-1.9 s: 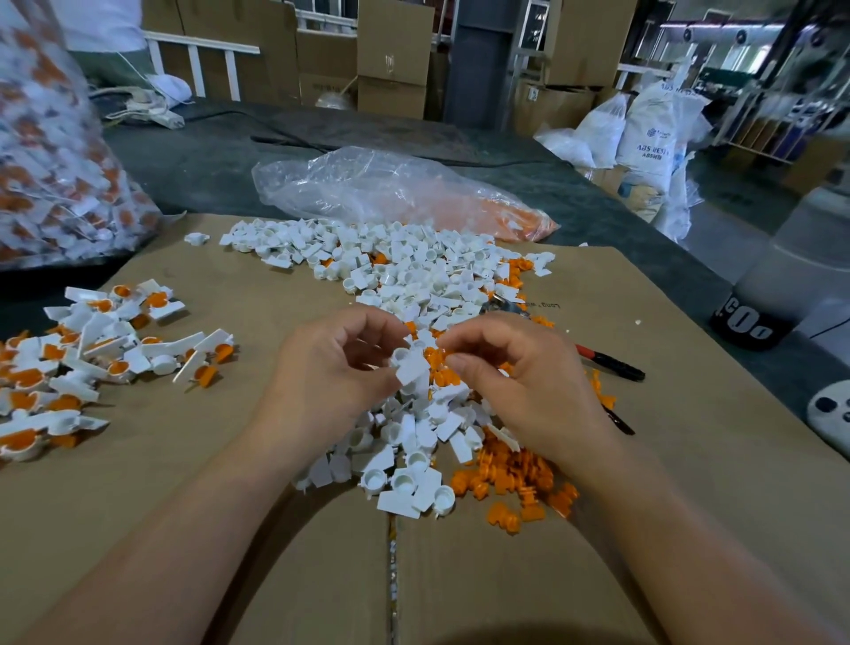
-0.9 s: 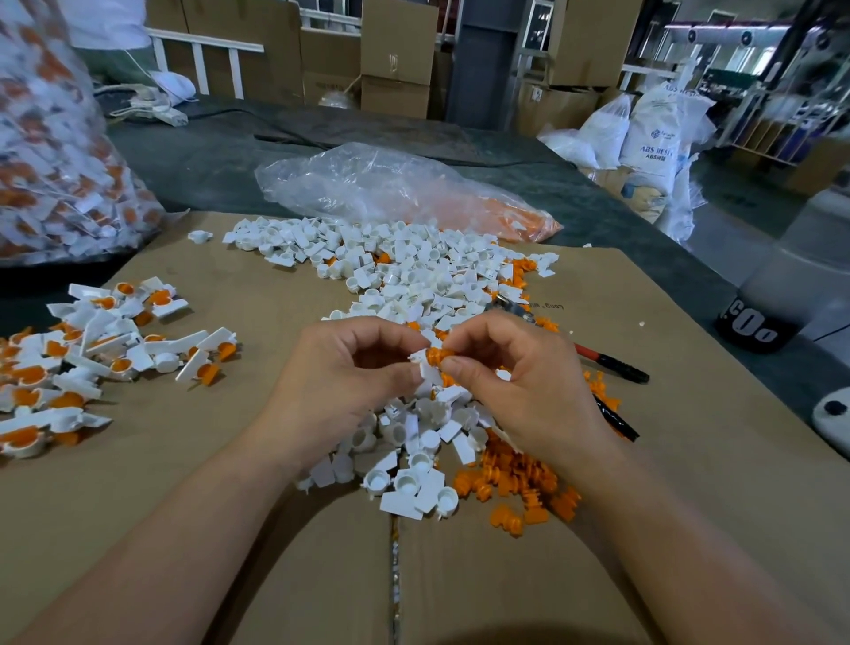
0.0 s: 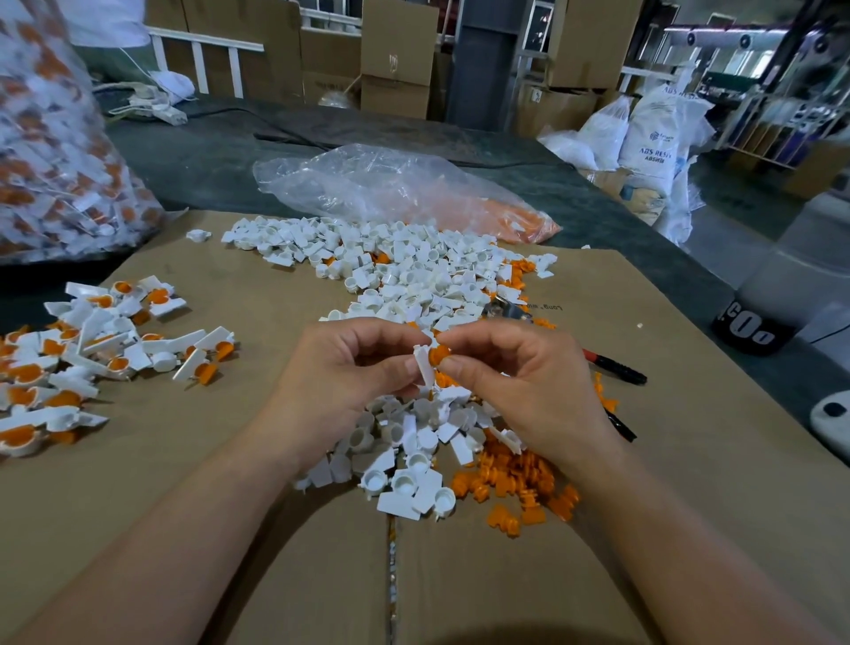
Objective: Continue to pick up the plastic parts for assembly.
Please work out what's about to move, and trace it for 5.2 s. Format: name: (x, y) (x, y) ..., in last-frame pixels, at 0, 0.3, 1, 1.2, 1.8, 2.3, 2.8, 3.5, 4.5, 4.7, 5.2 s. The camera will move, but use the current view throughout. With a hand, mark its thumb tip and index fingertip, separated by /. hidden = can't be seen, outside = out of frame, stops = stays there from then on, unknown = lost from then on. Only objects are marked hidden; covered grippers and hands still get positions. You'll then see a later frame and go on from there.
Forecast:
white plastic part: (424, 364) (419, 361) (423, 363) (419, 359) (419, 353) (417, 355) (415, 353) (414, 355) (410, 350) (411, 351) (411, 357)
left hand: (429, 364)/(439, 348) (423, 362)/(436, 340) (426, 377)/(437, 355) (432, 376)/(430, 360) (433, 372)/(432, 356) (434, 374)/(430, 360) (434, 370)/(431, 360) (433, 381)/(431, 369) (425, 373)/(424, 363) (423, 373)/(422, 361) (425, 381)/(424, 369)
right hand: (434, 361)/(427, 339) (433, 367)/(426, 333) (427, 378)/(426, 349) (423, 384)/(423, 353) (425, 381)/(426, 351) (423, 387)/(424, 352) (427, 379)/(418, 333) (424, 378)/(411, 336) (419, 371)/(405, 330) (421, 366)/(414, 316) (427, 373)/(418, 337)

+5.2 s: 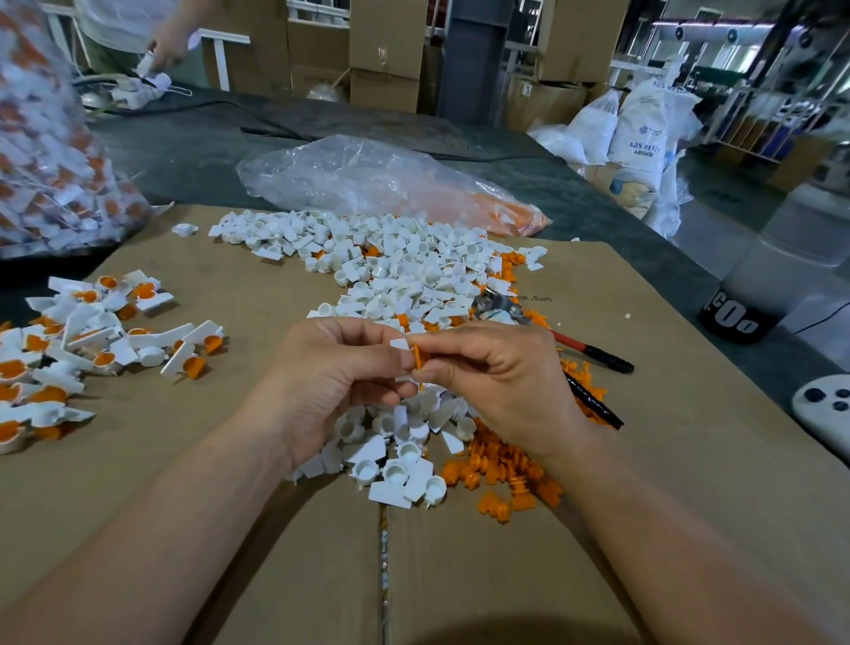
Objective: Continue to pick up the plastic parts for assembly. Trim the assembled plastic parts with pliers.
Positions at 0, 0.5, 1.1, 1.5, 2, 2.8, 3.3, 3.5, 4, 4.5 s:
white plastic part: (401, 347) (396, 343) (391, 334) (382, 328) (359, 309) (353, 301) (348, 306) (347, 308) (341, 304) (374, 314)
orange plastic insert: (417, 355) (413, 351) (406, 340) (397, 330) (375, 308) (368, 299) (361, 301) (360, 304) (356, 303) (388, 318)
red-and-black-handled pliers: (545, 334) (545, 334) (522, 338) (522, 318) (471, 305) (442, 335) (434, 339) (433, 341) (427, 340) (484, 308)
left hand: (415, 370)/(414, 358) (410, 364)/(404, 354) (403, 355)/(396, 338) (399, 348)/(392, 332) (374, 316)/(367, 311) (368, 309)/(361, 303) (363, 312)/(358, 307) (362, 313)/(359, 310) (357, 312)/(350, 310) (380, 314)/(382, 314)
right hand: (417, 363)/(408, 327) (416, 359)/(414, 301) (512, 377)/(552, 328) (543, 353)/(550, 320) (490, 344)/(482, 287) (474, 378)/(447, 331) (459, 374)/(443, 356) (452, 373)/(446, 361) (452, 371)/(448, 363) (507, 346)/(498, 281)

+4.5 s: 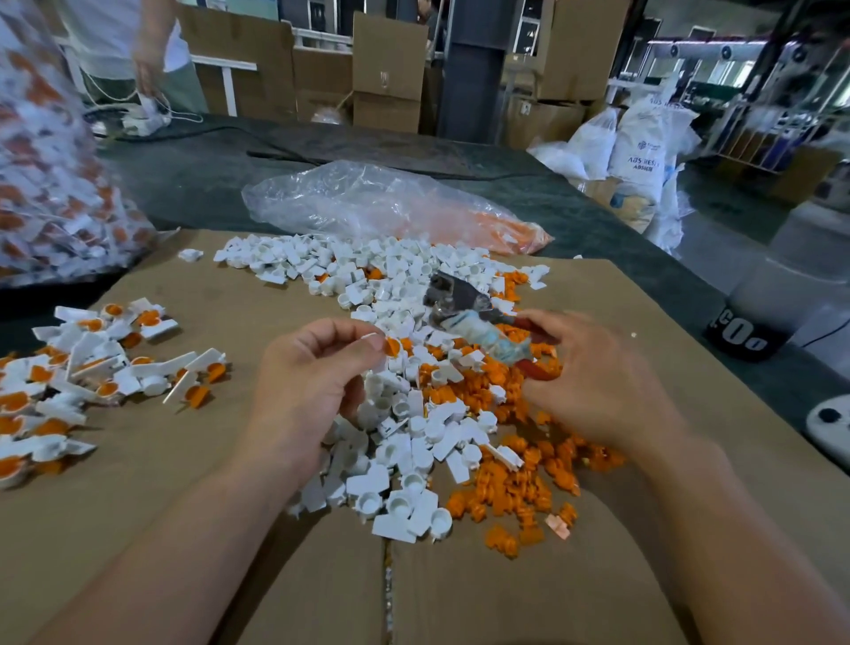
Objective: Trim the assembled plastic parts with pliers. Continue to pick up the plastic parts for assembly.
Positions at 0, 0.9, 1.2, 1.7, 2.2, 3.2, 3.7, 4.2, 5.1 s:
white plastic part: (377, 342) (320, 316) (227, 314) hidden hidden hidden hidden hidden hidden
orange plastic insert: (390, 346) (323, 310) (218, 305) hidden hidden hidden hidden hidden hidden
red-and-black-handled pliers: (487, 332) (510, 343) (501, 352) (493, 357) (493, 363) (484, 346) stops
white plastic part: hidden hidden hidden hidden (413, 404) (411, 375) (407, 367) (420, 381) (414, 366)
orange plastic insert: hidden hidden hidden hidden hidden hidden hidden (453, 374) (433, 376)
left hand: (383, 341)/(385, 342) (320, 316)/(323, 301) (264, 323)/(218, 295) (267, 322)/(196, 283) (428, 418)/(429, 396) (406, 382)/(413, 360) (407, 367)/(428, 359) (421, 384)/(420, 385) (424, 378)/(431, 360)
right hand: (512, 371)/(501, 305) (506, 383)/(533, 318) (495, 392)/(525, 321) (489, 401)/(518, 327) (482, 408)/(512, 343) (474, 418)/(468, 396) (480, 393)/(469, 375) (442, 381)/(439, 357) (426, 393)/(424, 367)

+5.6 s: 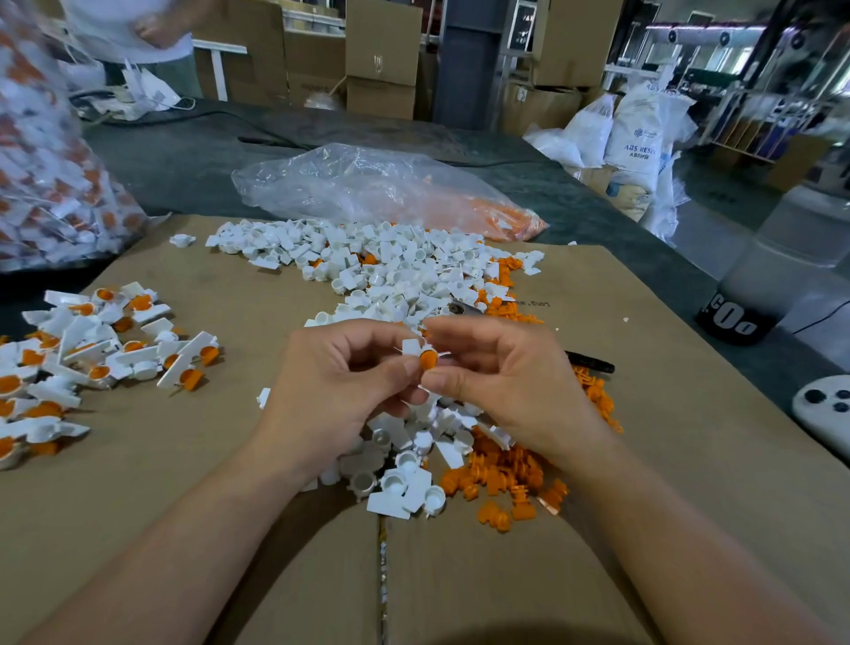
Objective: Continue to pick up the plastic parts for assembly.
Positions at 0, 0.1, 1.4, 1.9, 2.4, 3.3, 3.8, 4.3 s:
white plastic part: (413, 350) (414, 351) (402, 348) (402, 351) (404, 356) (403, 360) (395, 345) (388, 339)
orange plastic insert: (428, 359) (430, 360) (419, 356) (419, 360) (423, 367) (419, 369) (411, 352) (403, 346)
left hand: (421, 362)/(431, 346) (424, 362)/(434, 349) (418, 366)/(413, 363) (417, 373)/(416, 368) (418, 376)/(413, 371) (420, 382)/(415, 380) (410, 361)/(403, 360) (405, 351)/(398, 352)
right hand: (415, 379)/(415, 319) (419, 383)/(406, 335) (413, 371)/(405, 341) (413, 374)/(399, 334) (414, 377)/(407, 329) (415, 379)/(403, 347) (457, 339)/(456, 318) (535, 345)/(552, 315)

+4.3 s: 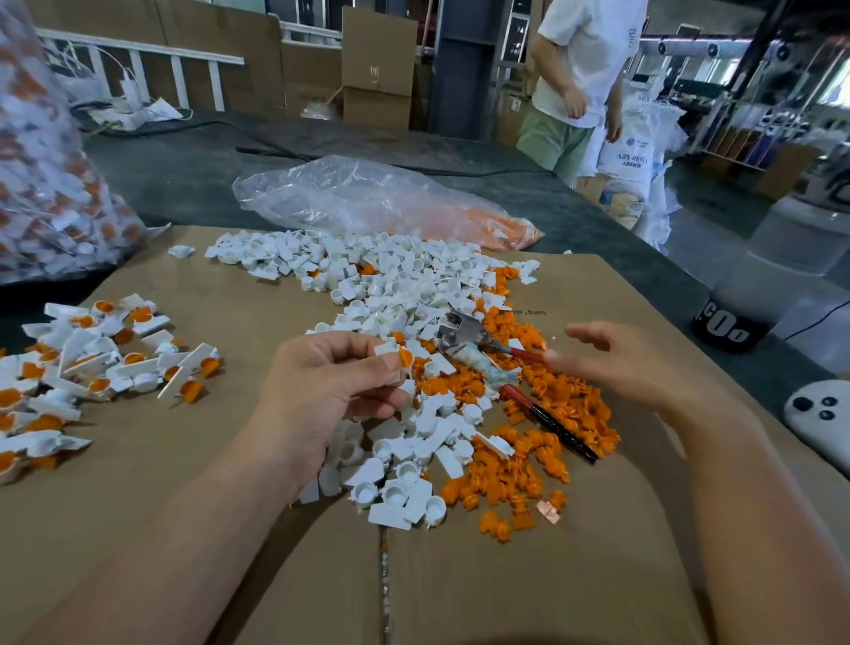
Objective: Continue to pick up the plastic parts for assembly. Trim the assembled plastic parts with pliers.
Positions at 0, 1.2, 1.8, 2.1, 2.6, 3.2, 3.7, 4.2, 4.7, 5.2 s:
red-and-black-handled pliers: (498, 370) (468, 338) (451, 348) (447, 350) (445, 352) (442, 363) (434, 368) (432, 367) (437, 361) (502, 338)
white plastic part: (389, 351) (363, 332) (362, 319) (360, 320) (364, 324) (362, 336) (354, 343) (354, 342) (360, 336) (325, 328)
orange plastic insert: (404, 358) (378, 330) (376, 319) (375, 321) (376, 321) (373, 332) (367, 338) (367, 338) (373, 331) (333, 322)
left hand: (406, 362)/(399, 364) (380, 337)/(377, 340) (378, 332)/(376, 328) (376, 333)/(375, 328) (378, 333)/(376, 330) (378, 337)/(372, 343) (367, 340)/(367, 347) (366, 340)/(366, 345) (374, 335)/(369, 339) (328, 322)/(329, 303)
right hand: (534, 355)/(550, 324) (492, 364)/(479, 319) (476, 377)/(457, 332) (471, 385)/(470, 371) (466, 389)/(473, 381) (458, 391)/(473, 398) (449, 393)/(468, 401) (446, 392)/(464, 398) (451, 388)/(476, 393) (482, 367)/(520, 323)

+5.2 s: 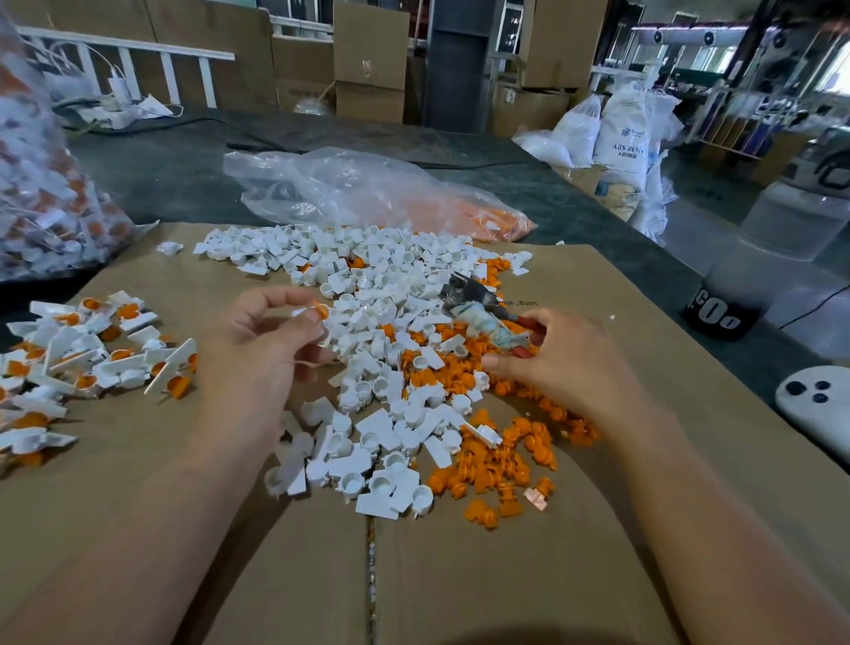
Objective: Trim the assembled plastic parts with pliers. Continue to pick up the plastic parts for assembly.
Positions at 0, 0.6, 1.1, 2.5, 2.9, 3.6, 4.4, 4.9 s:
red-and-black-handled pliers: (489, 323) (481, 341) (480, 345) stops
white plastic part: (307, 314) (225, 311) (187, 320) stops
orange plastic insert: (320, 311) (220, 301) hidden hidden hidden hidden hidden hidden
left hand: (315, 311)/(315, 292) (230, 317)/(195, 306) (229, 318)/(207, 301) (387, 359)/(385, 355) (391, 364)/(389, 350) (404, 371)/(399, 363) (403, 374)/(405, 367) (404, 364)/(406, 362)
right hand: (472, 354)/(510, 311) (464, 372)/(504, 327) (462, 377)/(502, 327) (457, 406)/(453, 393) (460, 379)/(445, 367) (410, 357)/(424, 366) (409, 362)/(420, 374) (400, 372)/(409, 355)

